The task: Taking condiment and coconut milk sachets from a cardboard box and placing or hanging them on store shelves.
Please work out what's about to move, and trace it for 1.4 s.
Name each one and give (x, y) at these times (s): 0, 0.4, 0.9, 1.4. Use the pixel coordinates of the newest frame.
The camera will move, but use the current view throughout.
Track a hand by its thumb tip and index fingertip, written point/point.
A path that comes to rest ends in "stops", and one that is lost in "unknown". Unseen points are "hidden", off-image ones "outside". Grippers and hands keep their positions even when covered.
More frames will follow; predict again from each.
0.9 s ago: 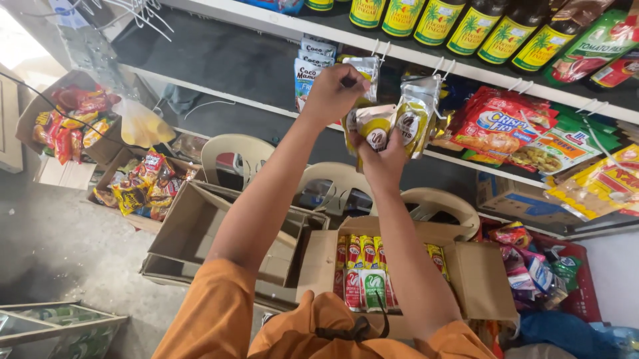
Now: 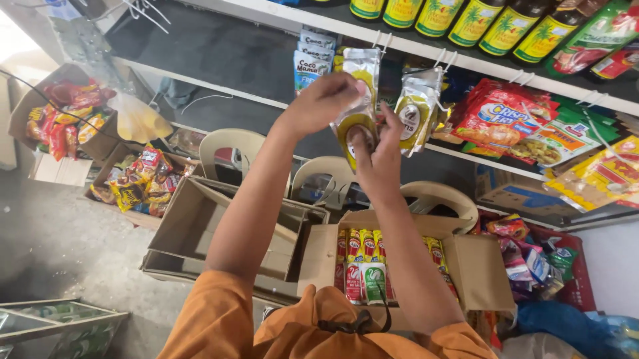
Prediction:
yellow and silver patis sachet bunch: (357, 133) (359, 133) (361, 128) (358, 110)
left hand: (358, 86)/(355, 89) (366, 97)/(361, 106) (366, 95)/(363, 103) (368, 75)/(361, 74)
right hand: (356, 134)/(378, 110) (360, 131)/(376, 102) (360, 129)/(379, 100) (345, 130)/(377, 86)

